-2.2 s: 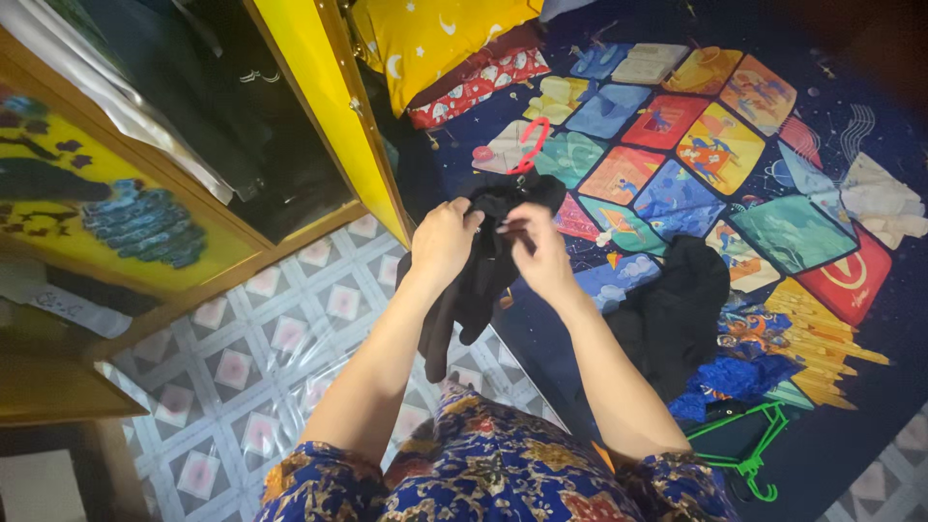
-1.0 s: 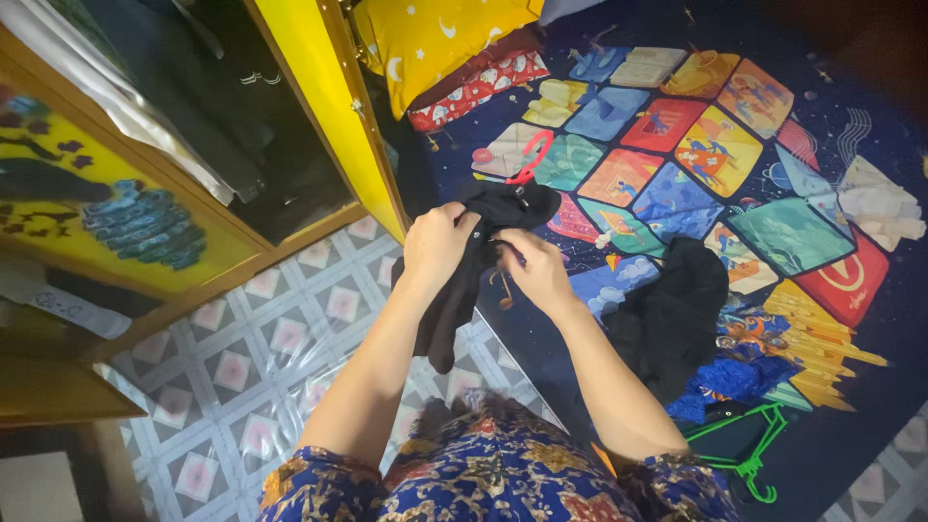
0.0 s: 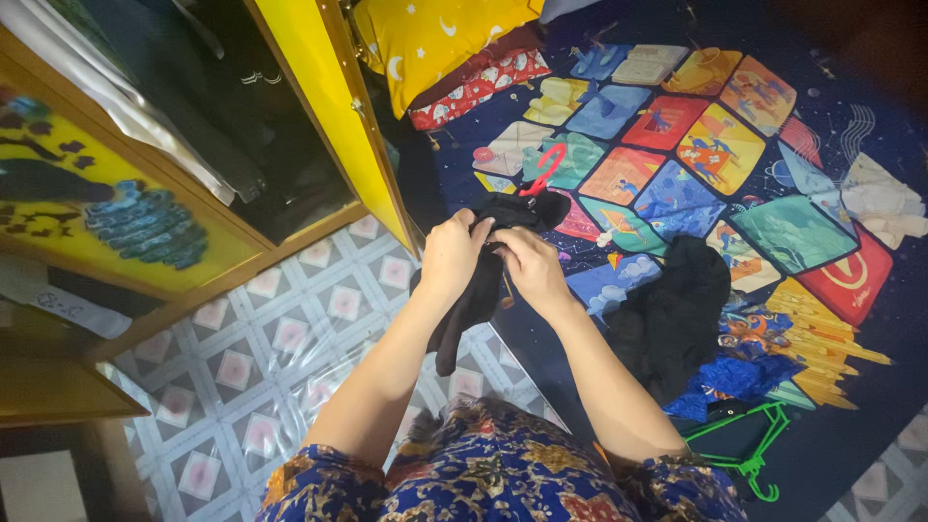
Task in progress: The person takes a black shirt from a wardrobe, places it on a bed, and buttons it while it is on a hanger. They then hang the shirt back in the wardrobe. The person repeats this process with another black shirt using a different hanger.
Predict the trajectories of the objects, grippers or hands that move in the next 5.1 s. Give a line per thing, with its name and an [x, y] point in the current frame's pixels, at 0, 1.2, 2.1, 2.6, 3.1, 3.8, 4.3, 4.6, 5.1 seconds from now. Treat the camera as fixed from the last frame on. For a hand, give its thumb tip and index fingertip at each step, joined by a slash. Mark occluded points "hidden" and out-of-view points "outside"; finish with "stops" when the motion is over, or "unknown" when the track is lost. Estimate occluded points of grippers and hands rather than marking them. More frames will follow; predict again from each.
black polo shirt: [483, 273] [482, 265] [458, 262] [458, 263] [434, 253] [426, 255] [403, 272] [380, 282] [319, 273]
red plastic hanger: [538, 183] [531, 176] [488, 197] [476, 192] [410, 165] [424, 191] [394, 185] [351, 204] [285, 202]
left hand: [490, 221]/[471, 234] [483, 229]/[473, 219] [438, 241]/[436, 211] [438, 220]/[423, 210] [368, 204]/[355, 195] [377, 235]/[364, 218] [309, 283]/[289, 258] [311, 262]/[297, 242] [242, 255]/[230, 239]
right hand: [504, 250]/[496, 236] [508, 253]/[513, 226] [512, 170]/[499, 173] [497, 168]/[486, 172] [544, 182]/[542, 167] [486, 199]/[485, 182] [459, 192]/[460, 177] [421, 200]/[416, 184] [375, 204]/[374, 191]

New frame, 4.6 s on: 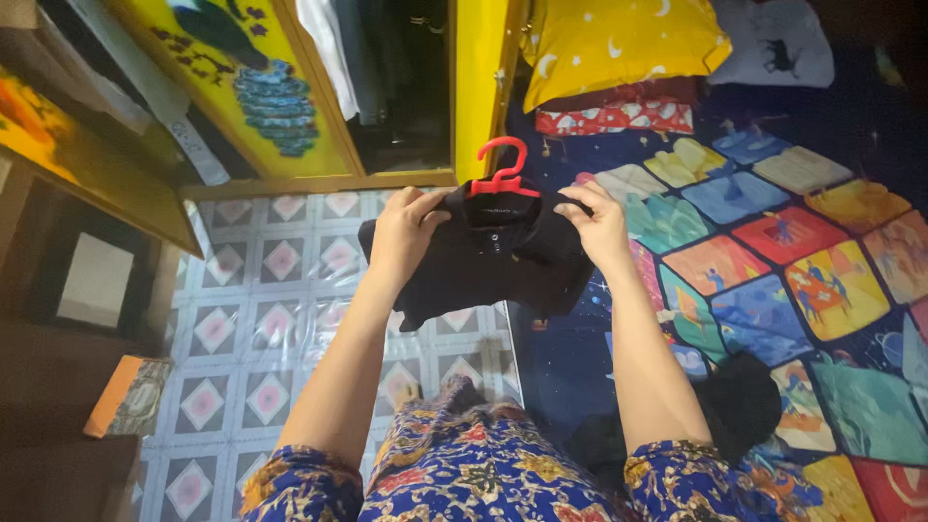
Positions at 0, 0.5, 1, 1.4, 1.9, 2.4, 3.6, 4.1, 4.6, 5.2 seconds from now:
black polo shirt: [489, 261] [444, 228] [439, 202] [441, 177] [440, 144] [508, 94] outside outside outside outside
red plastic hanger: [502, 183] [450, 154] [451, 91] [453, 73] outside outside hidden hidden hidden hidden
left hand: [446, 213]/[445, 191] [394, 180]/[394, 162] [346, 133]/[348, 104] [383, 86]/[384, 61] [394, 9]/outside outside outside outside outside outside
right hand: [559, 210]/[562, 194] [520, 193]/[524, 182] [521, 151]/[529, 148] [521, 138]/[529, 136] [532, 107]/[541, 87] [571, 51]/[578, 42] outside outside outside outside

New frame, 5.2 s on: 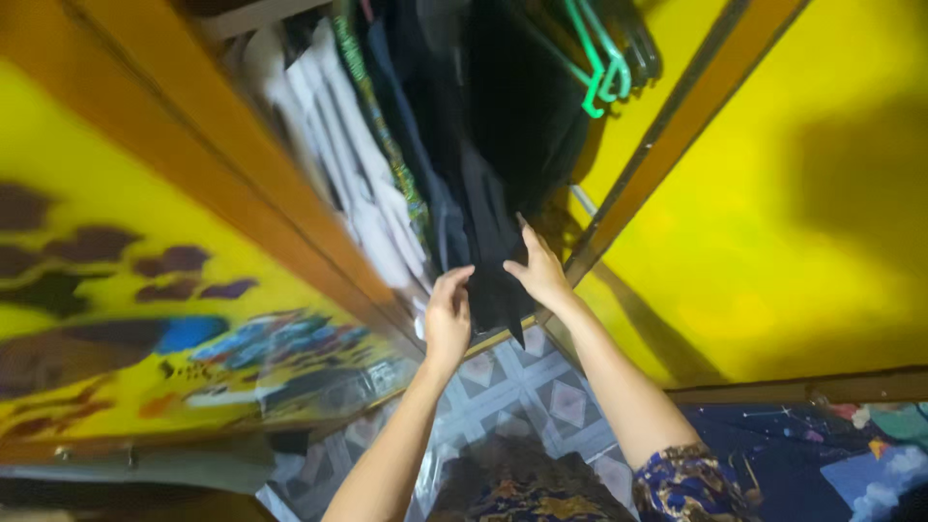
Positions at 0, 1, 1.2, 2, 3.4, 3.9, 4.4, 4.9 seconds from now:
left hand: [462, 292]/[469, 270] [726, 410]/[757, 395] [831, 485]/[869, 473] outside outside outside outside outside
right hand: [506, 265]/[522, 213] [829, 488]/[864, 457] outside outside outside outside outside outside

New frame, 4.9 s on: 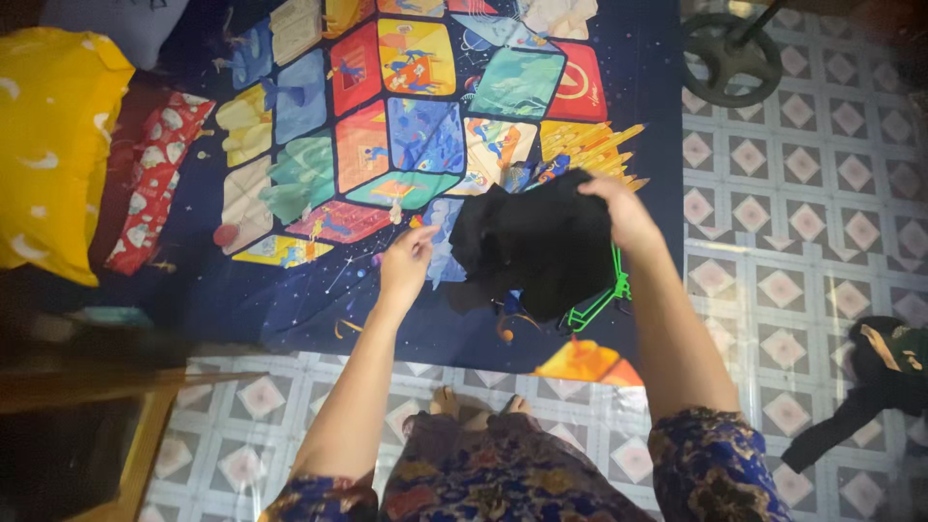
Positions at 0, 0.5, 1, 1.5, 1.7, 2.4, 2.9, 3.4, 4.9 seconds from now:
black button-up shirt: [536, 246] [543, 249] [551, 278] [485, 306] [476, 298] [483, 245] [459, 278] [489, 237] [484, 284]
green plastic hanger: [609, 294] [609, 294] [609, 294] [609, 294] [609, 294] [609, 294] [609, 294] [584, 300] [594, 256]
left hand: [428, 243]/[434, 226] [444, 265]/[442, 224] [458, 251]/[452, 238] [503, 261]/[506, 246] [476, 267]/[481, 244] [419, 256]/[415, 234] [461, 218]/[470, 205] [500, 171]/[499, 144] [479, 224]/[470, 223]
right hand: [583, 185]/[569, 175] [624, 192]/[598, 169] [652, 215]/[635, 195] [511, 281]/[510, 245] [530, 255]/[518, 241] [589, 196]/[578, 184] [576, 265]/[580, 249] [595, 314]/[596, 307] [580, 303]/[584, 297]

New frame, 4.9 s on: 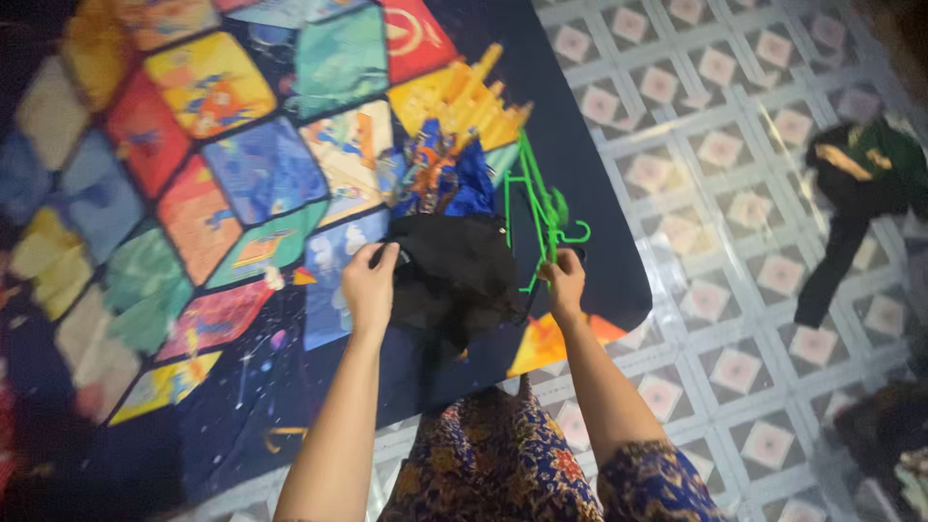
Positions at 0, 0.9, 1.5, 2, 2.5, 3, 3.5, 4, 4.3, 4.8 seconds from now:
black button-up shirt: [450, 276] [436, 337] [395, 335] [415, 372] [411, 368] [415, 362] [405, 380] [406, 368] [404, 373] [417, 377]
green plastic hanger: [539, 210] outside outside outside outside outside outside outside outside hidden
left hand: [393, 244]/[386, 245] [361, 280]/[351, 273] [436, 355]/[424, 332] [356, 325]/[353, 309] [373, 348]/[363, 331] [367, 352]/[353, 329] [338, 346]/[320, 329] [314, 363]/[301, 343] [307, 355]/[293, 339] [358, 342]/[345, 329]
right hand: [544, 262]/[547, 255] [521, 305]/[504, 289] [448, 301]/[437, 283] [489, 265]/[510, 240] [437, 294]/[427, 276] [439, 264]/[439, 255] [460, 289]/[446, 247] [513, 206]/[517, 197] [485, 242]/[489, 230] [409, 265]/[400, 261]

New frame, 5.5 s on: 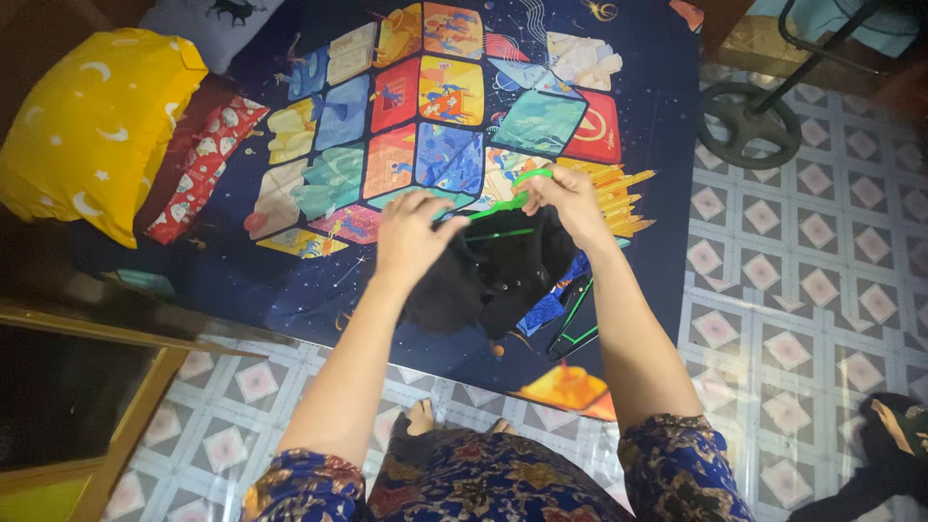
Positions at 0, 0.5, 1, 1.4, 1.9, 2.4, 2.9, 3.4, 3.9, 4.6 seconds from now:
black button-up shirt: [486, 276] [484, 283] [477, 281] [477, 274] [481, 273] [455, 245] [437, 240] [395, 299] [276, 387] outside
green plastic hanger: [508, 207] [504, 220] [503, 211] [491, 194] [496, 196] [453, 154] [424, 167] [378, 211] [205, 303] outside
left hand: [461, 225]/[447, 207] [442, 233]/[441, 226] [432, 231]/[425, 218] [437, 223]/[426, 208] [440, 238]/[429, 223] [409, 209]/[391, 206] [392, 225]/[370, 236] [344, 278]/[329, 300] [227, 408]/[226, 362] outside
right hand: [536, 181]/[526, 190] [516, 215]/[515, 203] [515, 203]/[517, 196] [513, 202]/[532, 186] [542, 177]/[535, 162] [488, 245]/[503, 206] [445, 235]/[459, 209] [393, 275]/[389, 245] [292, 334]/[282, 335] [101, 509]/outside

